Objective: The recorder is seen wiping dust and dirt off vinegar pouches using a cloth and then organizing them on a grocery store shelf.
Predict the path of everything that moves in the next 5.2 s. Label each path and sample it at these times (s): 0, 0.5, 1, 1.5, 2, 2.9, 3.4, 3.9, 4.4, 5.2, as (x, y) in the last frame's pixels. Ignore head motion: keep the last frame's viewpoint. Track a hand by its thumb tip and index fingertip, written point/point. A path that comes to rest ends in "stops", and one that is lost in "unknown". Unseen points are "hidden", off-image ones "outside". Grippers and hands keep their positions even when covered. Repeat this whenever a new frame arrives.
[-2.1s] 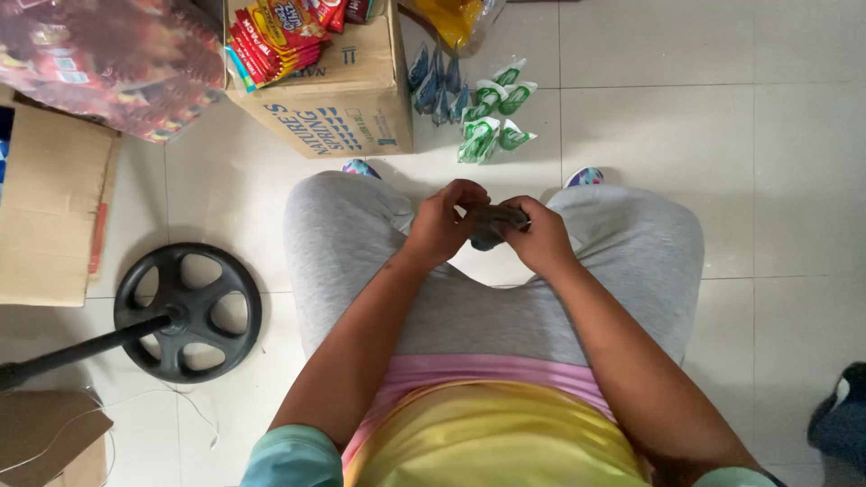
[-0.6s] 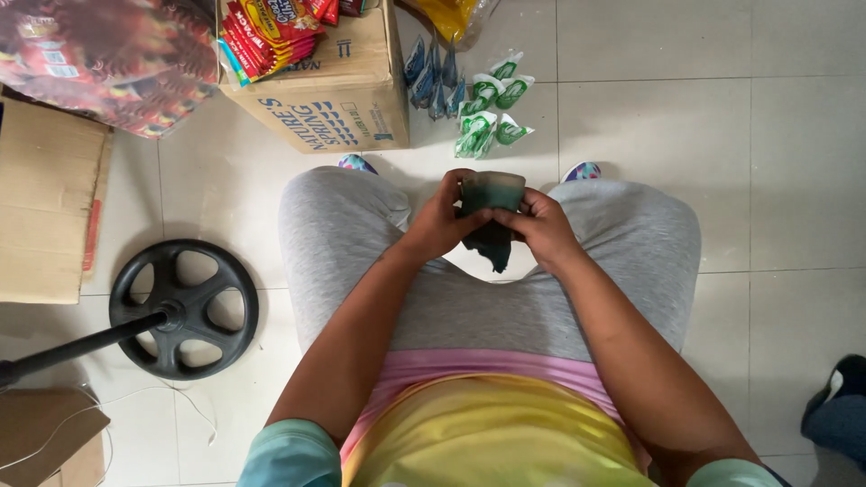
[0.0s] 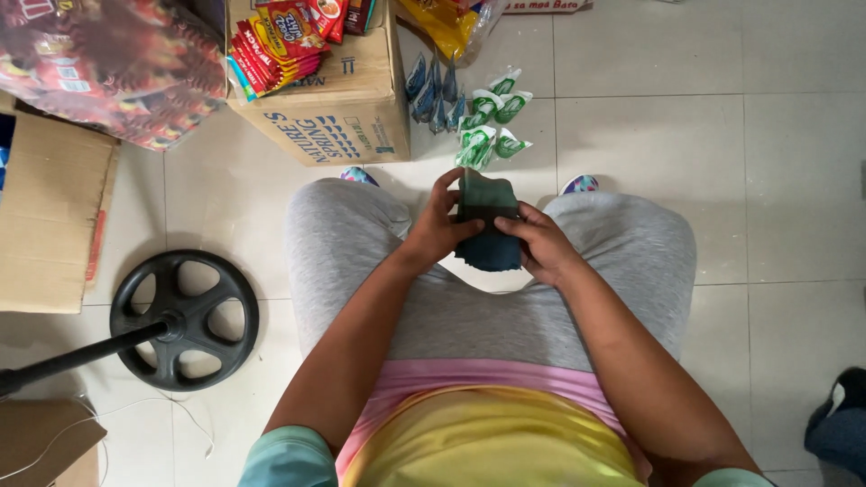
folded green and blue cloth: (487, 222) (487, 230) (482, 219) (485, 219) (485, 219) (538, 159) (571, 140) (558, 170) (544, 164) (509, 314)
green and white vinegar pouch: (467, 152) (467, 152) (467, 152) (467, 152) (467, 152) (467, 152) (467, 152) (456, 139) (472, 210) (514, 233)
left hand: (480, 226)/(463, 168) (476, 222)/(482, 209) (466, 217)/(477, 211) (463, 214)/(475, 179) (484, 216)/(471, 204) (515, 222)/(523, 188) (500, 135)/(485, 121) (482, 119)/(471, 115) (491, 173)/(476, 179) (520, 213)/(522, 208)
right hand: (501, 220)/(494, 205) (520, 225)/(510, 209) (517, 210)/(494, 193) (510, 208)/(500, 205) (506, 204)/(501, 209) (552, 142)/(547, 147) (582, 129)/(587, 124) (567, 172)/(564, 172) (550, 156)/(552, 159) (573, 285)/(544, 242)

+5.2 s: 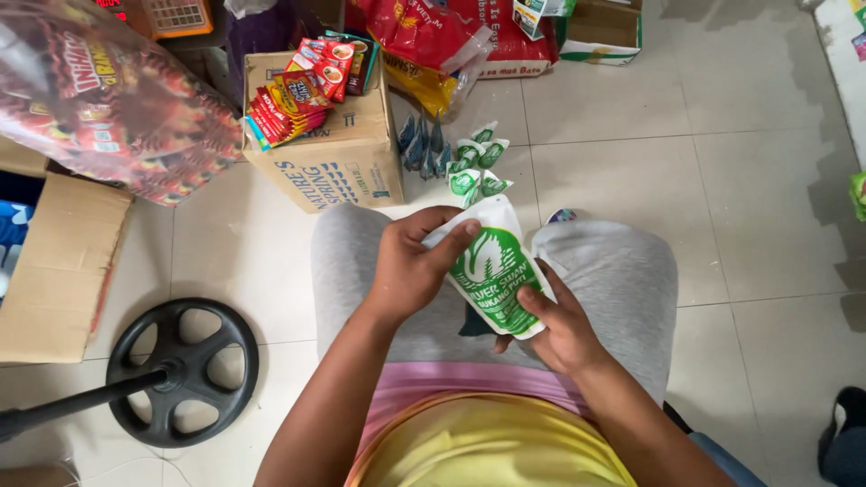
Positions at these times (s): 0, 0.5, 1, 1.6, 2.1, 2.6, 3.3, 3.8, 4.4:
folded green and blue cloth: (475, 323) hidden hidden (559, 253) (512, 277) (527, 258) (564, 236) (526, 292) (517, 296)
green and white vinegar pouch: (492, 269) (490, 256) (501, 275) (474, 270) (494, 276) (508, 288) (517, 294) (490, 270) (487, 272)
left hand: (473, 228)/(476, 226) (448, 239)/(474, 230) (449, 240)/(480, 238) (421, 234)/(454, 225) (472, 257)/(474, 243) (485, 267)/(490, 248) (497, 269)/(496, 270) (467, 247)/(473, 245) (460, 248)/(467, 246)
right hand: (526, 291)/(503, 259) (525, 303)/(514, 267) (552, 280)/(496, 276) (555, 291)/(582, 243) (500, 311)/(532, 292) (523, 276)/(562, 250) (549, 252)/(583, 232) (509, 303)/(535, 283) (501, 313)/(525, 295)

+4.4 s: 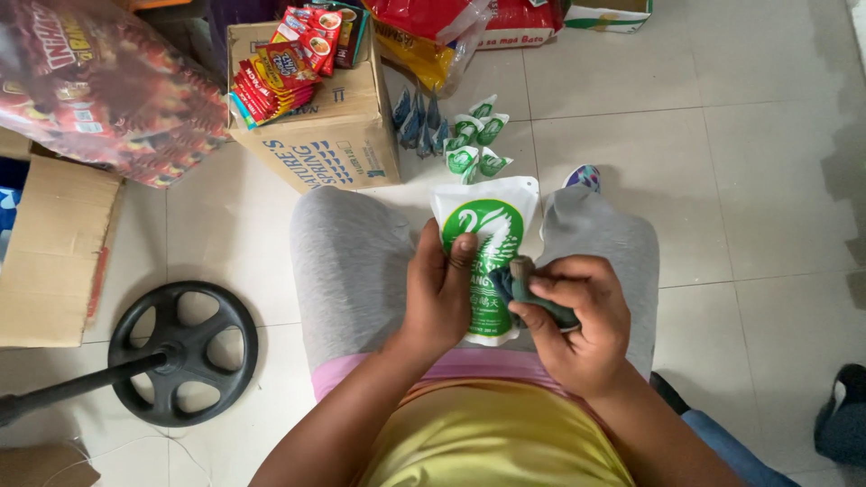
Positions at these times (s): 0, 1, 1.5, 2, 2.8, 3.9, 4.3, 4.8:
folded green and blue cloth: (528, 287) (562, 235) (530, 228) (520, 257) (509, 268) (522, 291) (526, 276) (556, 259)
green and white vinegar pouch: (489, 260) (509, 275) (495, 260) (505, 274) (518, 264) (530, 275) (519, 314) (516, 290)
left hand: (468, 236)/(475, 234) (529, 278)/(503, 248) (514, 276)/(492, 212) (523, 300)/(520, 229) (532, 309)/(527, 228) (517, 316)/(541, 234) (534, 335)/(552, 290) (525, 314)/(533, 247)
right hand: (511, 304)/(537, 287) (545, 242)/(577, 229) (523, 254)/(517, 226) (530, 271)/(515, 264) (530, 267)/(523, 262) (534, 298)/(527, 302) (559, 277)/(541, 271) (579, 262)/(567, 262)

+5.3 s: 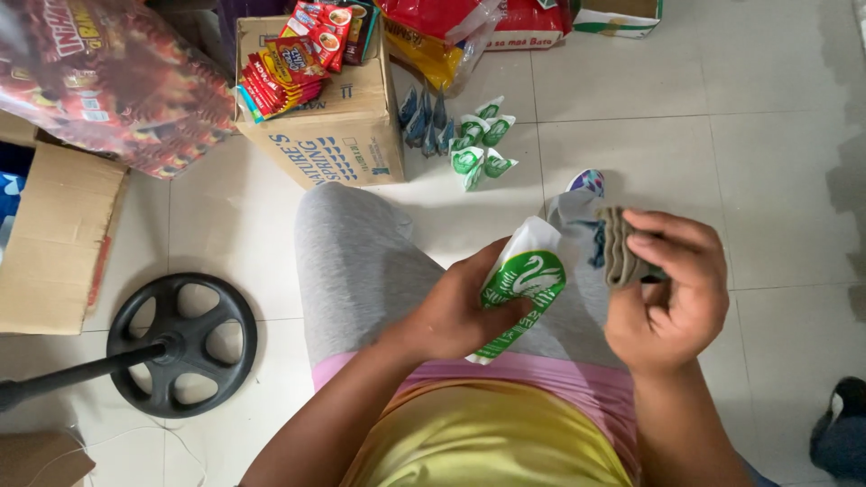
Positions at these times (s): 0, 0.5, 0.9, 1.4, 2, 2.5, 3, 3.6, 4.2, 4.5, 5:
folded green and blue cloth: (620, 248) (561, 258) (623, 226) (639, 197) (505, 272) (469, 297) (506, 283) (476, 262) (522, 198) (495, 257) (530, 295)
green and white vinegar pouch: (520, 288) (508, 315) (532, 270) (553, 261) (547, 218) (542, 220) (549, 199) (522, 201) (521, 226) (515, 214) (510, 215)
left hand: (527, 310)/(536, 247) (529, 338)/(533, 268) (456, 287)/(516, 227) (519, 315)/(540, 235) (443, 240)/(522, 222) (406, 249)/(505, 250) (478, 202)/(547, 218) (430, 190)/(540, 182) (445, 208)/(524, 184) (440, 204)/(514, 176) (435, 209)/(528, 197)
right hand: (619, 245)/(636, 233) (535, 280)/(563, 241) (587, 237)/(642, 215) (602, 211)/(660, 188) (499, 301)/(511, 255) (489, 316)/(475, 300) (517, 308)/(520, 276) (502, 294)/(480, 268) (536, 234)/(543, 182) (518, 280)/(511, 248) (563, 314)/(550, 280)

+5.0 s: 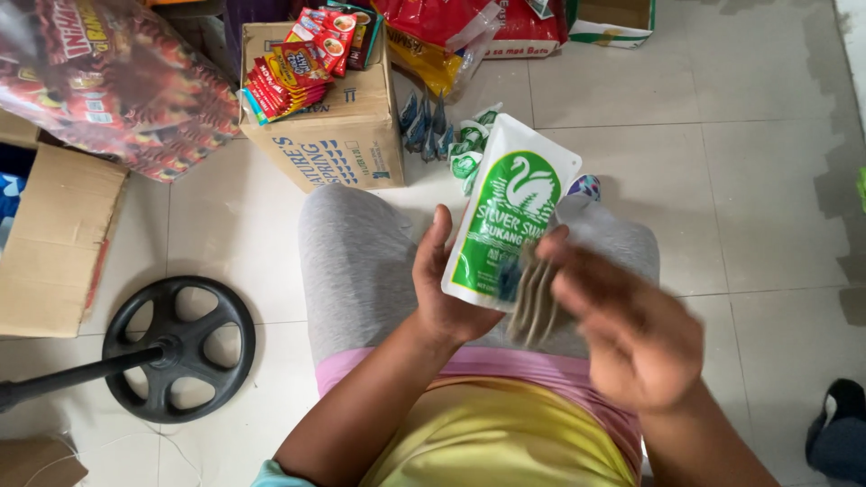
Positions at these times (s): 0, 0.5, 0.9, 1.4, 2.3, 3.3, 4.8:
folded green and blue cloth: (532, 292) (480, 265) (553, 227) (537, 242) (438, 395) (579, 229) (549, 247)
green and white vinegar pouch: (511, 214) (519, 228) (531, 263) (531, 273) (524, 257) (512, 265) (521, 280)
left hand: (437, 208)/(529, 197) (434, 205)/(516, 193) (458, 213)/(560, 204) (466, 217)/(554, 215) (457, 219)/(535, 207) (485, 260)/(531, 231) (520, 316)/(540, 236)
right hand: (565, 310)/(552, 277) (499, 298)/(482, 287) (563, 236)/(537, 219) (541, 244)/(519, 235) (454, 393)/(425, 387) (571, 225)/(600, 201) (532, 256)/(549, 226)

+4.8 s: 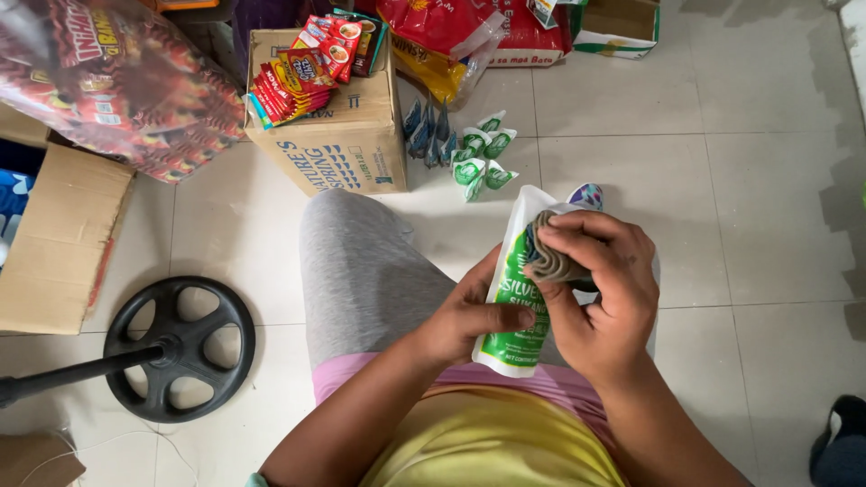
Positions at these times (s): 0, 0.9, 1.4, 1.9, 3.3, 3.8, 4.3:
folded green and blue cloth: (552, 250) (553, 245) (547, 253) (514, 296) (553, 256) (572, 232) (511, 268)
green and white vinegar pouch: (524, 284) (512, 272) (517, 284) (508, 261) (520, 292) (532, 306) (523, 307)
left hand: (522, 320)/(543, 242) (496, 307)/(522, 233) (493, 322)/(539, 246) (470, 286)/(516, 229) (501, 322)/(544, 256) (506, 331)/(556, 281) (532, 320)/(540, 290)
right hand: (535, 259)/(552, 230) (564, 251)/(556, 226) (564, 263)/(549, 240) (538, 301)/(515, 281) (584, 254)/(563, 234) (582, 235)/(578, 218) (525, 279)/(506, 268)

